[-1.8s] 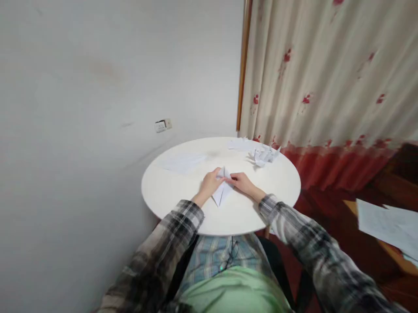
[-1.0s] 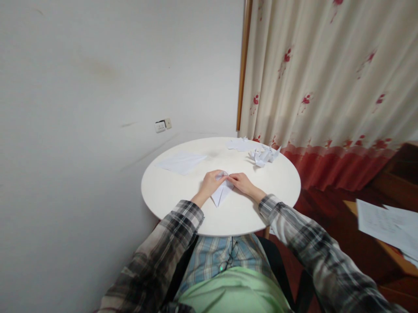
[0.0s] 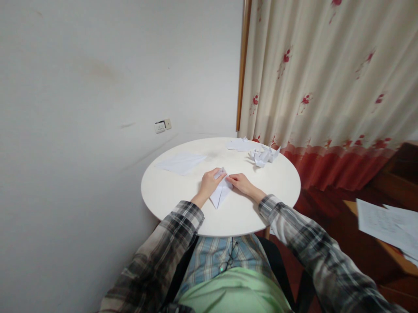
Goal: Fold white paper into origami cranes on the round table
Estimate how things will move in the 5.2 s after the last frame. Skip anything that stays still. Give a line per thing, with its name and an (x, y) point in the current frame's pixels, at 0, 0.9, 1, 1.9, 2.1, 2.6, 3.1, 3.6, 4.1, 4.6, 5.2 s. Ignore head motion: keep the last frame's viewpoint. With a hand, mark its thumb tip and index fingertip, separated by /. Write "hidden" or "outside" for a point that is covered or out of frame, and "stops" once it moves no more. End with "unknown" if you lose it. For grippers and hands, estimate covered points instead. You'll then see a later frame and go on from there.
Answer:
partly folded white origami paper: (220, 190) (220, 188) (221, 187) (226, 171) stops
left hand: (225, 174)/(224, 172) (224, 174)/(221, 172) (223, 174)/(221, 171) (231, 186)/(234, 181) stops
right hand: (226, 178)/(233, 186) (226, 185)/(227, 184) (227, 184)/(229, 184) (234, 176)/(235, 177) stops

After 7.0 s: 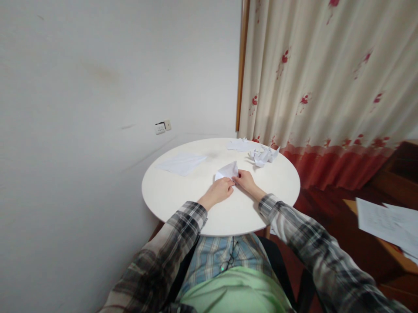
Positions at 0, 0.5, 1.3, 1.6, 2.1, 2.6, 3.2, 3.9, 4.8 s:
partly folded white origami paper: (227, 172) (230, 176) (225, 182) (225, 182) (224, 181) (223, 179) stops
left hand: (231, 187)/(236, 186) (225, 176)/(228, 173) (222, 181)/(221, 178) (222, 181)/(220, 179) (223, 180)/(220, 180) (223, 180)/(220, 178) (219, 178)/(216, 178) (219, 177)/(216, 178) (223, 179)/(217, 177)

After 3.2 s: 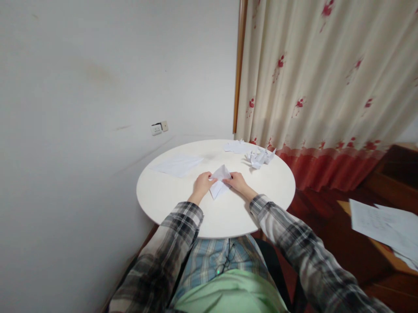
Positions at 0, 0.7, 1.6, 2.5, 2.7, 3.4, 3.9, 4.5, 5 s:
partly folded white origami paper: (220, 181) (220, 180) (221, 179) (222, 177) (223, 176) (225, 176) stops
left hand: (216, 179)/(213, 179) (216, 179)/(213, 180) (220, 181)/(214, 178) (220, 182)/(216, 182) (220, 183)/(217, 183) (223, 184)/(219, 185) (222, 185)/(220, 183) (222, 182)/(222, 186) (219, 183)/(218, 181)
right hand: (223, 180)/(227, 181) (223, 178)/(227, 179) (226, 176)/(227, 177) (228, 179)/(229, 178) (229, 179)/(229, 177) (234, 178)/(233, 176) stops

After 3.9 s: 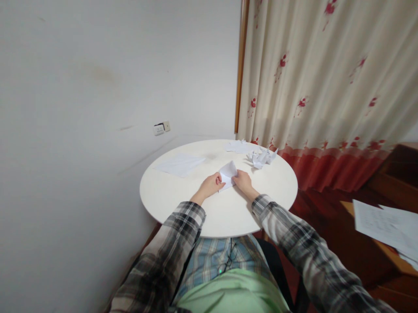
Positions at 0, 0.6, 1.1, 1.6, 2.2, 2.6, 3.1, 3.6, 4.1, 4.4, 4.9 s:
right hand: (235, 178)/(235, 176) (234, 178)/(234, 176) (237, 176)/(236, 175) (231, 172)/(230, 171) (224, 182)/(223, 185) (224, 188)/(223, 185) (224, 191)/(224, 183) (223, 185)/(225, 182) stops

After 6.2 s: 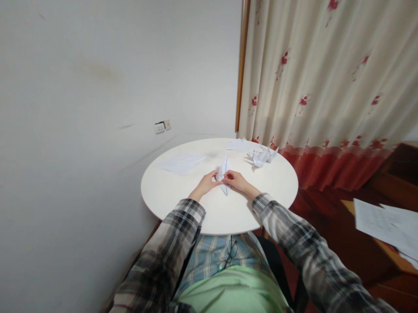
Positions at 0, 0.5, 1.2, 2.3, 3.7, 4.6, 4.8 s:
left hand: (223, 183)/(221, 173) (221, 181)/(221, 177) (222, 182)/(220, 180) stops
right hand: (223, 181)/(225, 179) (226, 181)/(227, 181) (233, 175)/(232, 173) (226, 183)/(228, 169) (225, 182)/(228, 179) stops

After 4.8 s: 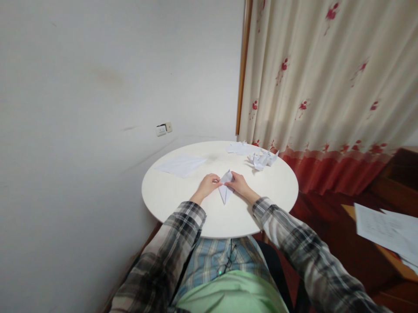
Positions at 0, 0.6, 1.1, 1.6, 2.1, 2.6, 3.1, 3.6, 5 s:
left hand: (221, 184)/(221, 183) (223, 182)/(225, 183) (223, 181)/(226, 181) (224, 180)/(227, 179) (224, 180)/(228, 179) (226, 178)/(229, 177) stops

